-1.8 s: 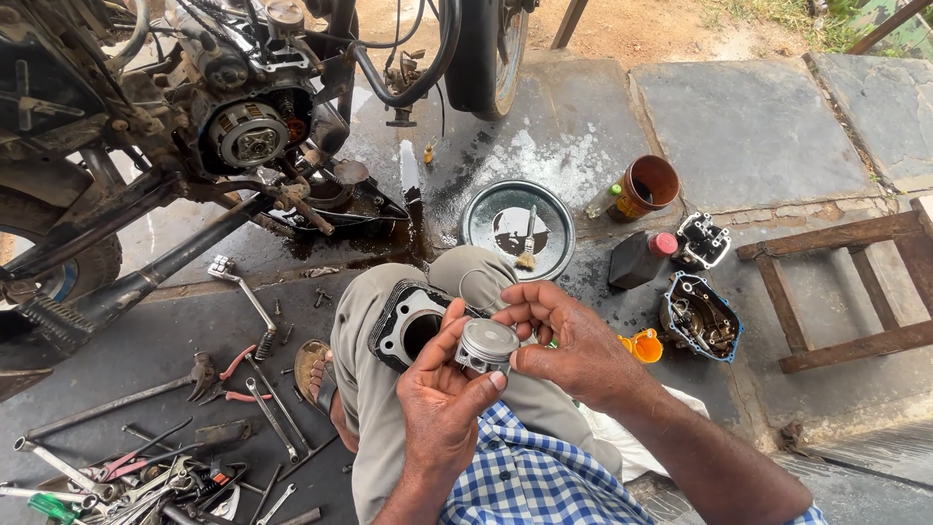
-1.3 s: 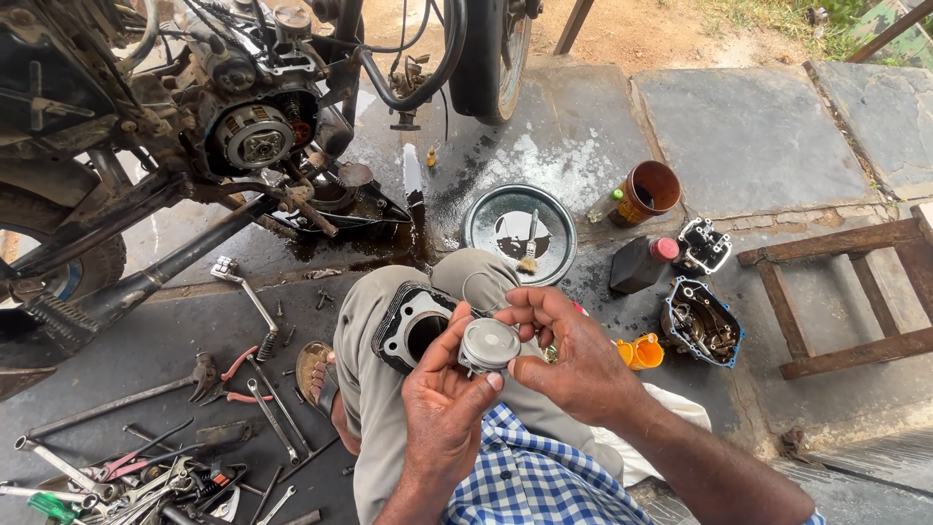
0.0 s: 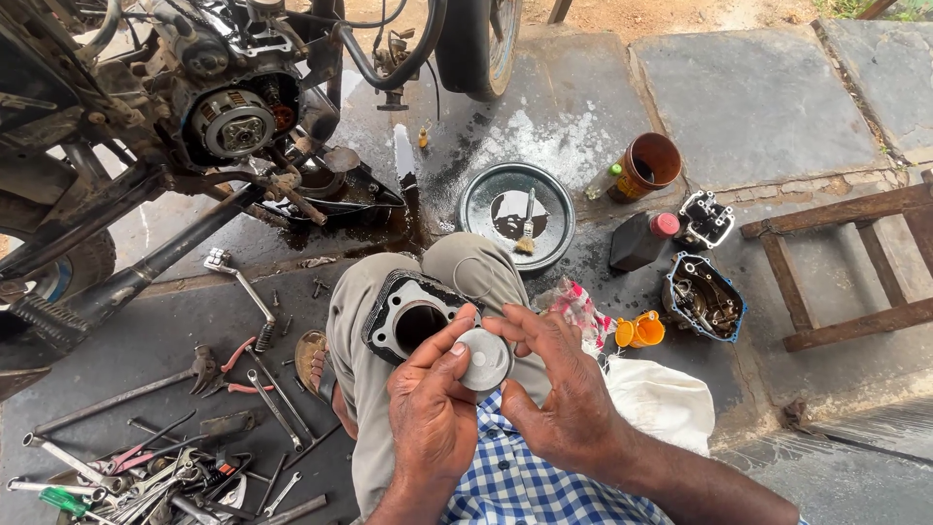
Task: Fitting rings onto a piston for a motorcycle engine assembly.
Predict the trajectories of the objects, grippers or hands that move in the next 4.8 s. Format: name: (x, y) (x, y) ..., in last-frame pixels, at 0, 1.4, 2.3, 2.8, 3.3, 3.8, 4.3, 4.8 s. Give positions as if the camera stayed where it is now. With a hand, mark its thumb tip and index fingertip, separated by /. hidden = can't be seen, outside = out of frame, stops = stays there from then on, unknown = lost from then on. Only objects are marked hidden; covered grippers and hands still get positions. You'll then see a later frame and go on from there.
silver engine piston: (480, 360) (494, 362) (507, 363) (506, 369) (504, 371) (510, 353) (499, 356) (494, 357)
left hand: (455, 350)/(468, 317) (462, 341)/(491, 327) (500, 388)/(507, 328) (491, 385)/(509, 334) (478, 384)/(510, 336) (479, 372)/(513, 327) (512, 392)/(486, 315) (504, 387)/(480, 323)
right hand: (509, 391)/(499, 314) (532, 359)/(522, 292) (533, 404)/(542, 360) (533, 408)/(546, 369) (532, 417)/(544, 375) (516, 386)/(542, 369) (537, 404)/(562, 371) (527, 390)/(518, 309)

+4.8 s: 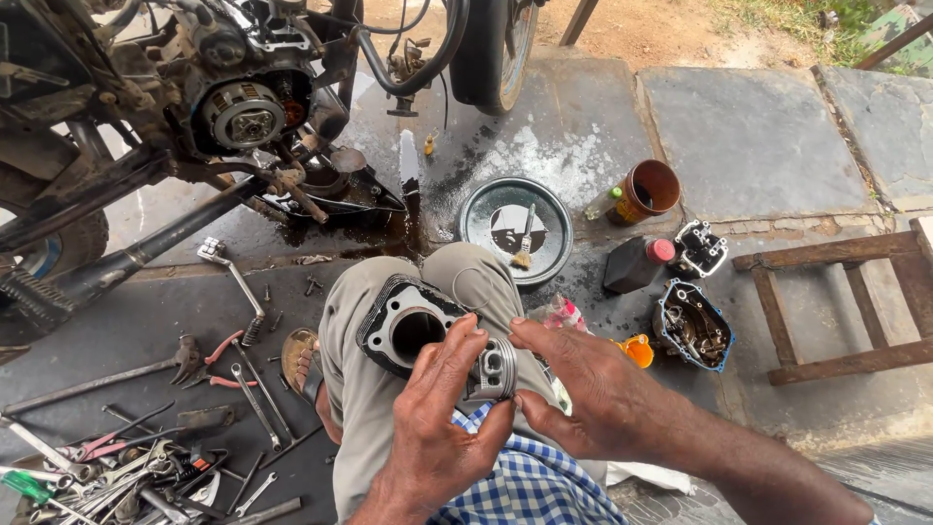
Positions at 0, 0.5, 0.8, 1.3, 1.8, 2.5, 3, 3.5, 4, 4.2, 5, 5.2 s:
silver engine piston: (491, 369) (503, 374) (506, 376) (509, 380) (508, 381) (509, 382) (500, 368) (499, 376) (527, 379) (528, 379) (504, 347) (505, 350)
left hand: (499, 400)/(480, 333) (505, 408)/(495, 342) (505, 412)/(499, 345) (506, 413)/(502, 350) (504, 415)/(501, 350) (504, 415)/(504, 354) (514, 402)/(490, 339) (528, 404)/(478, 366) (483, 363)/(521, 344) (497, 388)/(521, 350) (526, 386)/(479, 324) (526, 388)/(481, 329)
right hand: (522, 405)/(520, 323) (527, 402)/(509, 318) (532, 406)/(509, 319) (535, 402)/(517, 330) (534, 401)/(516, 338) (529, 407)/(524, 341) (525, 414)/(543, 315) (525, 420)/(520, 346) (561, 412)/(542, 344) (566, 416)/(530, 358) (531, 387)/(537, 372) (529, 391)/(537, 375)

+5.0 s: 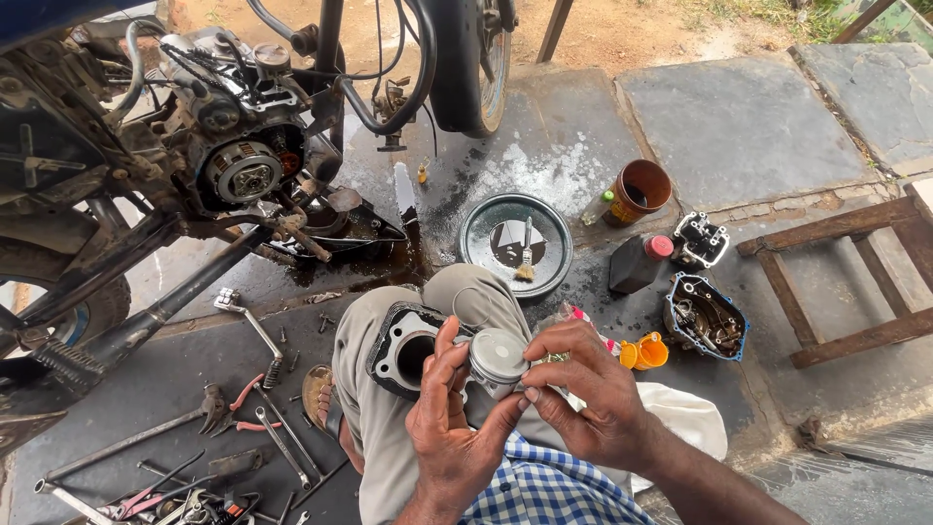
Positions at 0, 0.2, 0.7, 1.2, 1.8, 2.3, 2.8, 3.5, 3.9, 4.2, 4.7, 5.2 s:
silver engine piston: (497, 362) (498, 364) (499, 371) (505, 376) (491, 376) (483, 371) (482, 370) (481, 372) (475, 368) (482, 377) (486, 392) (499, 402)
left hand: (524, 397)/(470, 342) (525, 399)/(473, 347) (523, 398)/(461, 366) (513, 421)/(467, 335) (505, 406)/(471, 349) (494, 397)/(461, 356) (493, 394)/(462, 360) (492, 395)/(461, 362) (489, 392)/(459, 362) (484, 402)/(456, 357) (463, 408)/(488, 353) (478, 412)/(509, 360)
right hand: (527, 397)/(530, 382) (527, 402)/(531, 385) (504, 424)/(529, 333) (521, 410)/(541, 306) (515, 406)/(526, 368) (507, 403)/(509, 385) (508, 405)/(503, 391) (510, 399)/(503, 387) (508, 406)/(483, 384) (528, 396)/(523, 354) (514, 432)/(510, 368) (533, 432)/(517, 369)

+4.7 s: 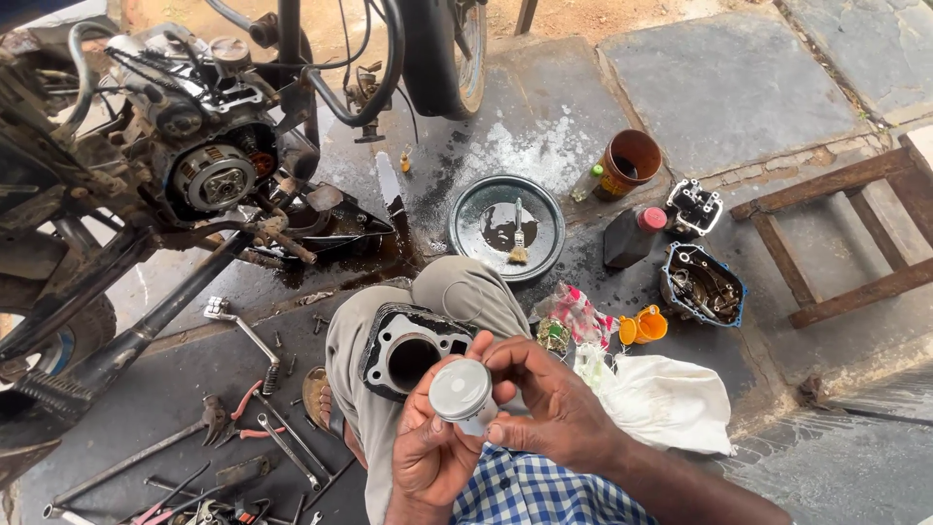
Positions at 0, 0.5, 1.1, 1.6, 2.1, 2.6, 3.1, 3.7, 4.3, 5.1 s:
silver engine piston: (464, 395) (477, 404) (487, 407) (484, 401) (481, 392) (483, 386) (485, 384) stops
left hand: (440, 414)/(466, 353) (455, 419)/(487, 360) (462, 428)/(492, 366) (459, 410)/(496, 355) (468, 411)/(484, 352) (467, 400)/(480, 351) (470, 403)/(481, 350) stops
right hand: (493, 435)/(487, 368) (513, 434)/(496, 368) (527, 444)/(505, 376) (527, 425)/(502, 368) (524, 379)/(505, 367) (524, 371)/(504, 364) (524, 372)/(507, 364) (536, 380)/(518, 371) stops

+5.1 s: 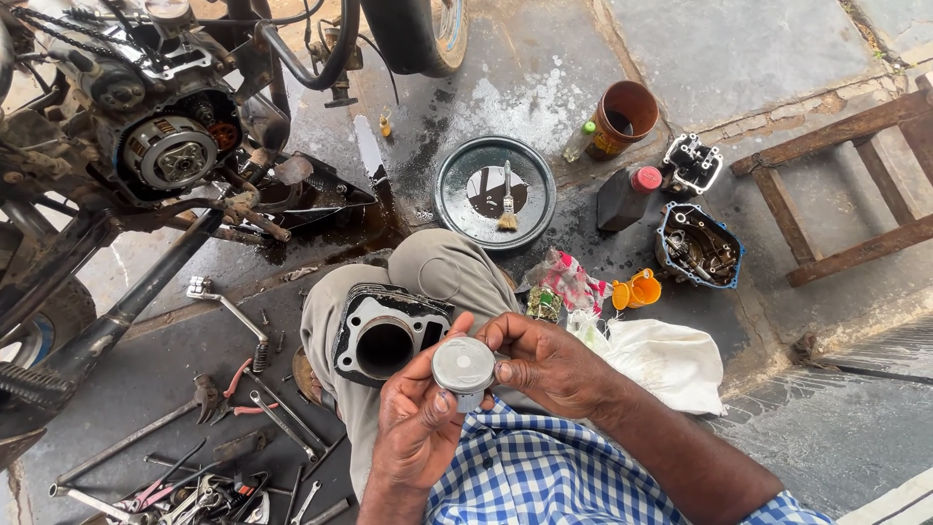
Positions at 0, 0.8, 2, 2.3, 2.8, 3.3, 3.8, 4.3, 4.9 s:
silver engine piston: (464, 370) (461, 373) (450, 374) (451, 374) (449, 374) (449, 374) (447, 373) (441, 387) (445, 390)
left hand: (445, 392)/(464, 330) (439, 392)/(463, 335) (420, 390)/(459, 340) (416, 390)/(460, 338) (417, 389)/(459, 339) (415, 386)/(459, 338) (406, 384)/(456, 345) (396, 390)/(461, 353) (403, 395)/(467, 351)
right hand: (505, 363)/(485, 351) (503, 362)/(488, 349) (500, 364)/(485, 356) (502, 372)/(482, 361) (502, 377)/(487, 363) (500, 379)/(484, 363) (500, 385)/(484, 367) (498, 413)/(483, 382) (495, 422)/(486, 392)

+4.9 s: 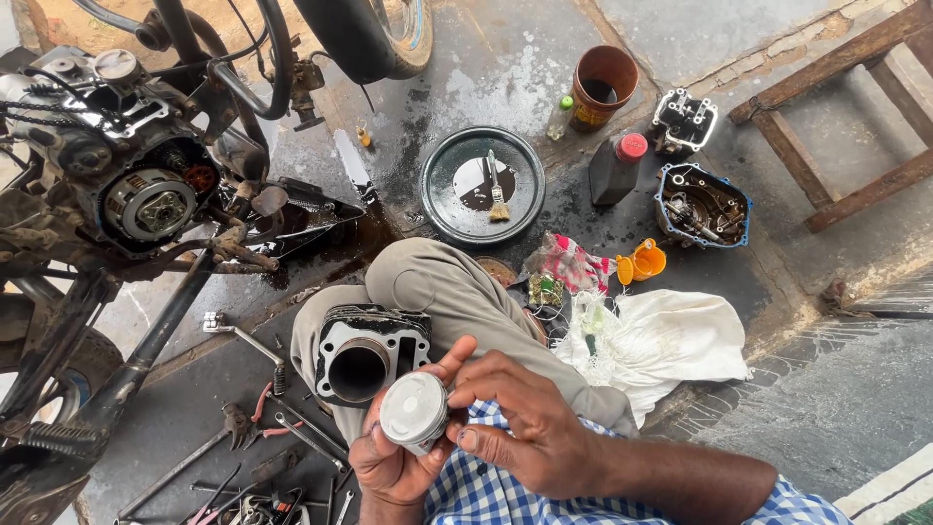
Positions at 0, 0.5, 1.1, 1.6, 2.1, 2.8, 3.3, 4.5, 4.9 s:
silver engine piston: (414, 413) (437, 386) (423, 384) (424, 389) (430, 396) (423, 386) (422, 389) (402, 406) (403, 410)
left hand: (374, 423)/(439, 367) (434, 426)/(422, 347) (443, 423)/(406, 350) (464, 405)/(388, 371) (404, 435)/(392, 344) (418, 413)/(407, 346) (399, 403)/(404, 354) (374, 419)/(387, 370) (376, 426)/(391, 372)
right hand: (463, 440)/(452, 410) (483, 405)/(472, 360) (456, 414)/(458, 399) (460, 426)/(446, 341) (460, 420)/(436, 318) (450, 419)/(449, 404) (441, 421)/(443, 410) (427, 429)/(429, 413) (425, 443)/(429, 423)

